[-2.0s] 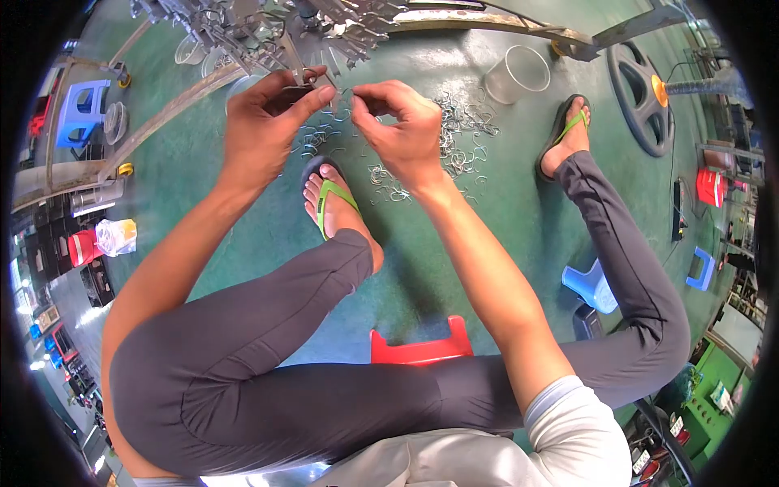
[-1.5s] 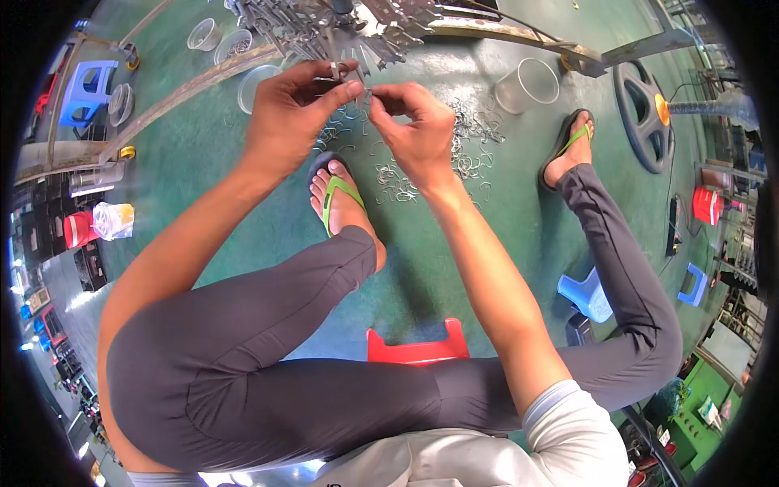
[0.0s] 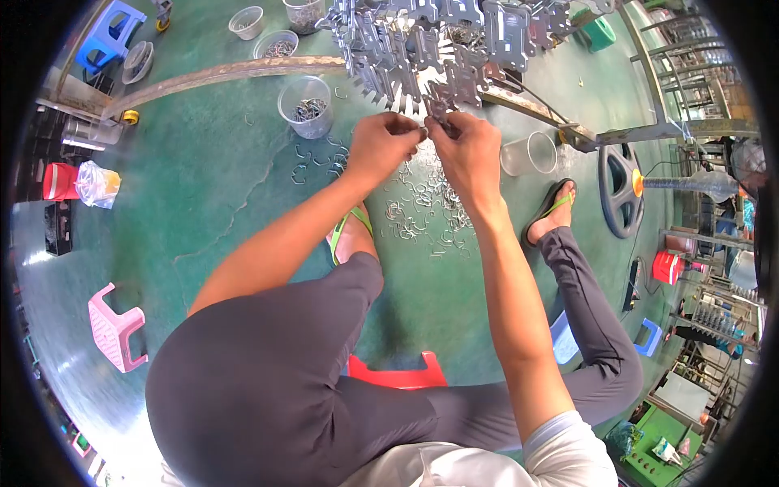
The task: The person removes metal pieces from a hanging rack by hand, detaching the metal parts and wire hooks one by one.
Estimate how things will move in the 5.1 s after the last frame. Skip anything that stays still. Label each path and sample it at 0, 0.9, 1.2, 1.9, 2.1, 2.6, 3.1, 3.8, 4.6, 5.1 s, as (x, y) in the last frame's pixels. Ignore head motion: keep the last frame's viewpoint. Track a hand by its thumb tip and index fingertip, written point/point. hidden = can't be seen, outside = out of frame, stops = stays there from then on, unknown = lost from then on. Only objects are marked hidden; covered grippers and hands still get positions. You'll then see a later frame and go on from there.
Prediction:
hanging rack of metal plates: (432, 46) (441, 50) (441, 51) (440, 45) (439, 39) (437, 35) (427, 45) (411, 62) (408, 69) (421, 67)
left hand: (416, 130)/(415, 125) (412, 108)/(417, 114) (414, 111)/(421, 114) (410, 116)/(419, 120) (399, 134)/(410, 143) (447, 135)/(440, 127) (425, 126)/(414, 126) (421, 128)/(410, 125) (418, 127)/(406, 123) (409, 130)/(400, 119)
right hand: (433, 124)/(441, 128) (442, 121)/(454, 124) (442, 123)/(454, 127) (433, 126)/(453, 129) (416, 115)/(429, 117) (430, 166)/(440, 173) (461, 221)/(469, 213) (468, 196)/(475, 187) (447, 182)/(453, 182) (455, 180)/(456, 178)

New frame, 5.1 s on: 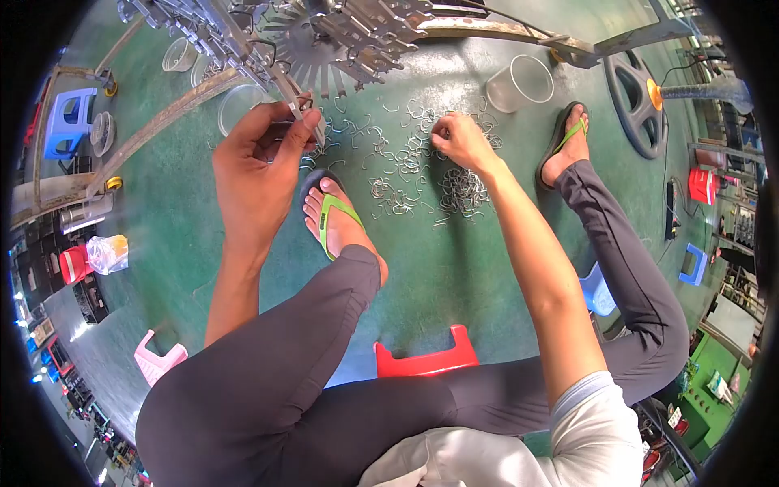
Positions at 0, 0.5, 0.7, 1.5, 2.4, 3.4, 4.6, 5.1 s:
hanging rack of metal plates: (298, 39) (291, 31) (287, 30) (310, 41) (270, 26) (275, 21) (298, 14) (282, 22)
small wire hook: hidden (427, 126) (368, 122) (356, 129) hidden hidden hidden hidden
left hand: (311, 119)/(303, 107) (304, 119)/(295, 97) (308, 113)/(301, 106) (325, 118)/(321, 108) (337, 118)/(338, 115) (314, 95)/(333, 97) (325, 100)/(345, 99) (318, 100)/(337, 98)
right hand: (435, 136)/(437, 133) (422, 131)/(424, 127) (381, 131)/(381, 124) (364, 127)/(357, 113) (338, 101)/(356, 101) (344, 95)/(369, 104) (354, 108)/(371, 109) (350, 115)/(371, 120)

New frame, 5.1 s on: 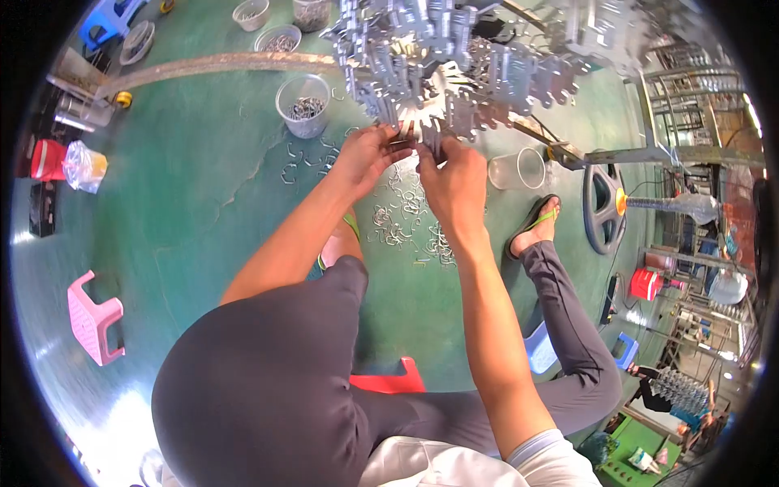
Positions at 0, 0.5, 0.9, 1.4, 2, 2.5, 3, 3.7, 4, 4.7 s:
flat metal plate: (402, 139) (413, 176) (409, 171) (406, 171) (409, 169) (411, 177) (405, 191) hidden (692, 167) (593, 84)
small wire hook: hidden hidden hidden (404, 279) (416, 220) (567, 142) hidden hidden (739, 146) hidden
left hand: (392, 125)/(404, 130) (418, 194)/(416, 167) (417, 180)/(411, 156) (417, 175)/(409, 149) (419, 181)/(409, 154) (414, 209)/(420, 182) (403, 216)/(405, 182) unknown
right hand: (426, 149)/(435, 159) (411, 207)/(416, 198) (408, 242)/(408, 239) (408, 269)/(408, 270) (425, 225)/(429, 224) (580, 151)/(581, 136) unknown

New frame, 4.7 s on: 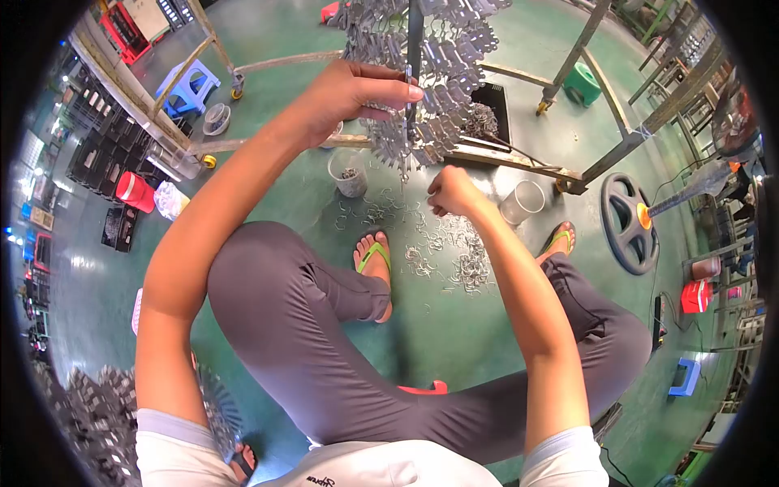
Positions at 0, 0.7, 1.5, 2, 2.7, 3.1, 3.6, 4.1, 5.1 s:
hanging rack of metal plates: (414, 67) (414, 67) (414, 67) (414, 67) outside outside (420, 116) stops
flat metal plate: (409, 97) (443, 111) (471, 74) (481, 50) (452, 4) (450, 9) hidden hidden hidden
left hand: (415, 93)/(414, 88) (448, 111)/(440, 96) (443, 23)/(416, 10) outside outside outside (409, 179)/(394, 150) (403, 182)/(398, 178) (402, 180)/(400, 173)
right hand: (432, 199)/(432, 198) (471, 73)/(467, 64) (486, 36)/(486, 29) (494, 29)/(490, 24) (469, 33)/(471, 27) (469, 42)/(470, 33) (444, 47)/(445, 36) (436, 192)/(444, 189) (427, 309)/(431, 305)

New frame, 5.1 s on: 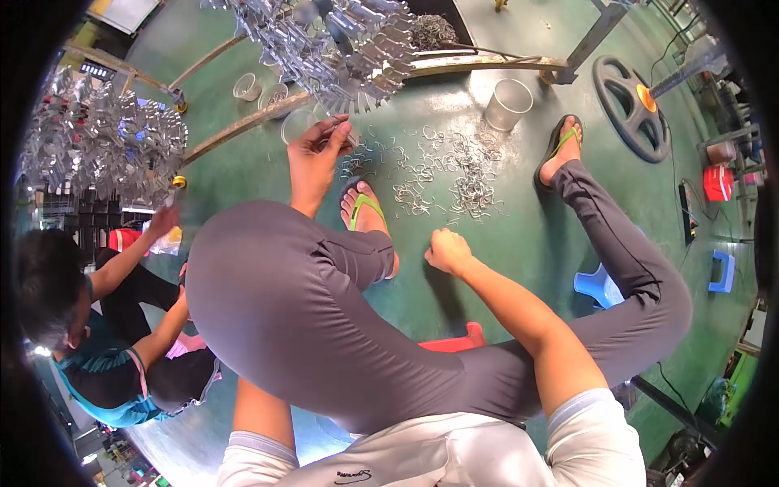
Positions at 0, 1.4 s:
small wire hook: (428, 253) (374, 131)
right hand: (435, 249)/(440, 244) (380, 134)/(380, 128)

